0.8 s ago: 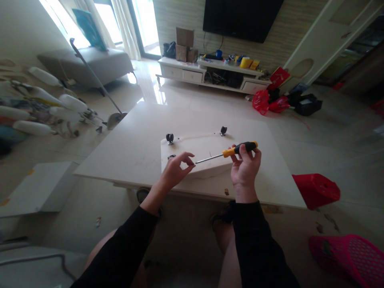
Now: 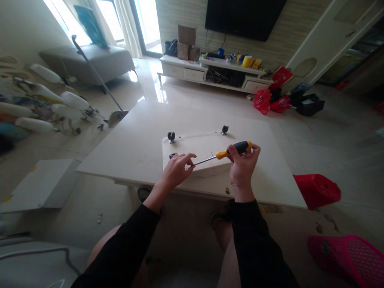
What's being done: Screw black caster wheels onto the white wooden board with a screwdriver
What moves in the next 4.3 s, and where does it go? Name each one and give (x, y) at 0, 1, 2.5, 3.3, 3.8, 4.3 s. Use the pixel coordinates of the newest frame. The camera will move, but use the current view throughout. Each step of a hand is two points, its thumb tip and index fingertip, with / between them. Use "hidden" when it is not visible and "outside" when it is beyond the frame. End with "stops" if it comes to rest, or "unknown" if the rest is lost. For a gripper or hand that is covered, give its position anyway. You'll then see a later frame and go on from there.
yellow and black screwdriver: (228, 153) (208, 141) (188, 141) (185, 141) (182, 141) (180, 141)
small metal screw: (193, 165) (187, 158) hidden hidden hidden hidden
left hand: (192, 166)/(196, 159) (174, 163)/(175, 156) stops
right hand: (229, 145)/(247, 146) (209, 136)/(219, 131) (187, 138)/(192, 126) (188, 136)/(187, 123) (181, 135)/(180, 125) (179, 134)/(178, 126)

